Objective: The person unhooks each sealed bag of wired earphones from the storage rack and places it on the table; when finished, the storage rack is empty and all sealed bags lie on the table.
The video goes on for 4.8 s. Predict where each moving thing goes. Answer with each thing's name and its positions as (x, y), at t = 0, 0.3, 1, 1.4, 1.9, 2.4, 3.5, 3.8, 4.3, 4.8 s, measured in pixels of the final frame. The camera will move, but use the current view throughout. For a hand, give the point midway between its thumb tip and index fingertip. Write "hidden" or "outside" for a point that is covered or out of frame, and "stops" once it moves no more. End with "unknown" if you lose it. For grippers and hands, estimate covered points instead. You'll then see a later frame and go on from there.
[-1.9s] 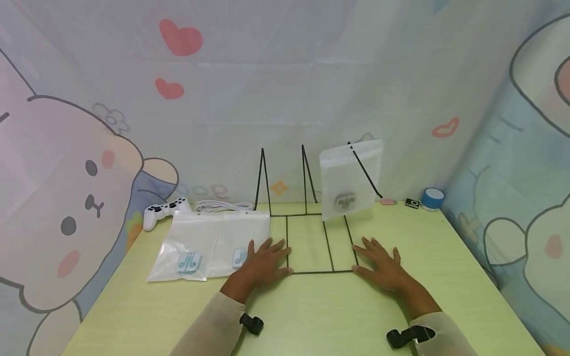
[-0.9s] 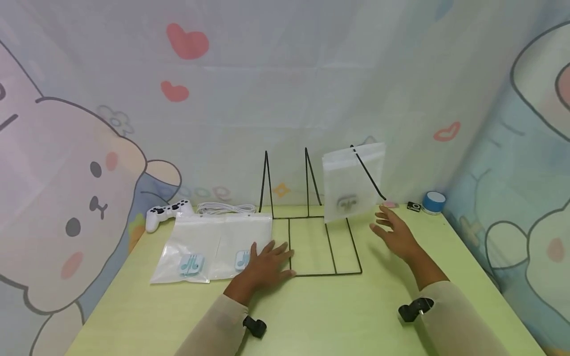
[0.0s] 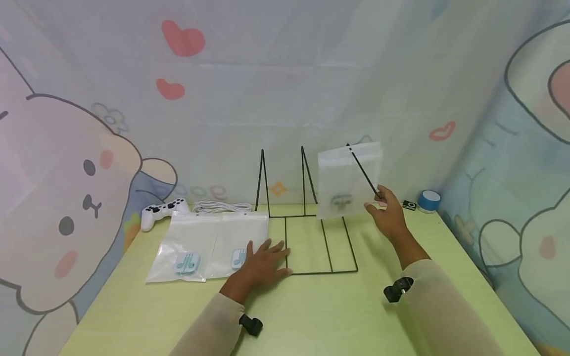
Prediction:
sealed bag with black earphones: (348, 181) (348, 183) (350, 183) (350, 184) (349, 186) (351, 192) (362, 214) (367, 222) (376, 227) (390, 223)
right hand: (365, 192) (366, 193) (365, 196) (356, 196) (352, 197) (355, 199) (367, 222) (371, 229) (382, 231) (397, 224)

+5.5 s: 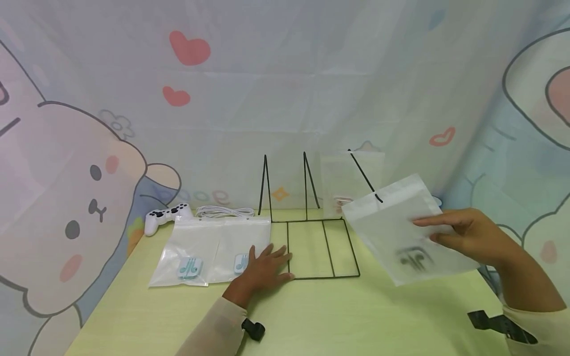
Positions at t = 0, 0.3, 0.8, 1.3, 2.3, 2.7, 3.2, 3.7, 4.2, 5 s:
sealed bag with black earphones: (407, 229) (410, 232) (419, 242) (435, 252) (422, 244) (415, 242) (413, 241) (397, 249) (389, 246) (382, 247)
right hand: (411, 227) (415, 231) (426, 241) (443, 250) (424, 238) (415, 234) (409, 230) (398, 234) (393, 232) (390, 234)

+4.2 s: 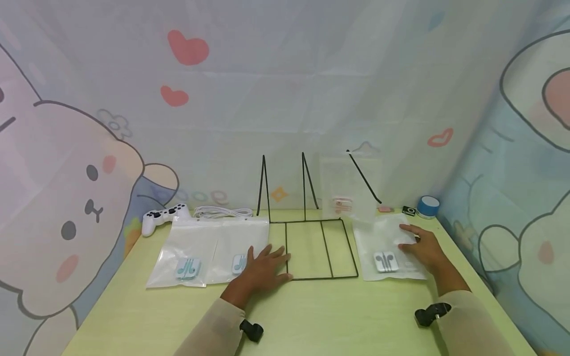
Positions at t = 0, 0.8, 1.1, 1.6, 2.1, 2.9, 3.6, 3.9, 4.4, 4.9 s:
right hand: (392, 233) (388, 235) (387, 239) (387, 231) (376, 218) (370, 204) (362, 196) stops

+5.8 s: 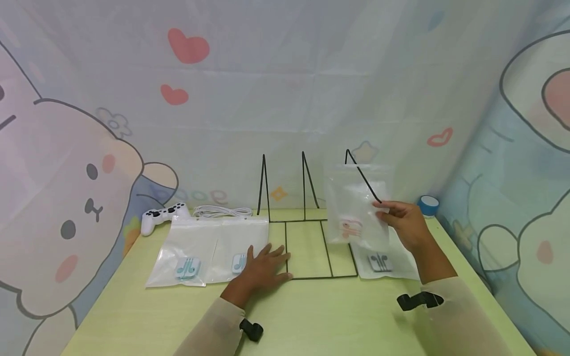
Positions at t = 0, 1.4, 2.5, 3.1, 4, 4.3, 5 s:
sealed bag with pink earphones: (359, 206) (369, 225) (379, 241) (395, 243) (432, 233) (439, 234) (451, 238)
right hand: (366, 207) (378, 226) (393, 243) (409, 245) (441, 230) (442, 229) (452, 231)

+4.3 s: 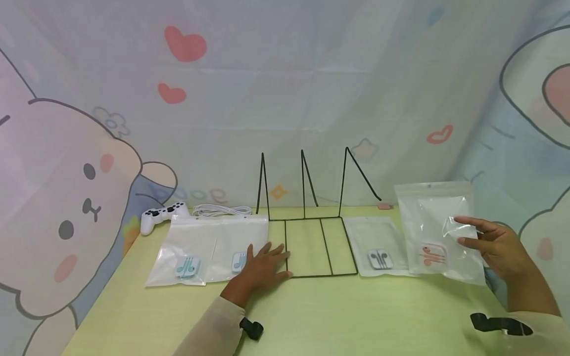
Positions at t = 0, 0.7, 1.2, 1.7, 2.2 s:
sealed bag with pink earphones: (439, 231) (451, 236) (442, 234) (434, 243) (435, 248)

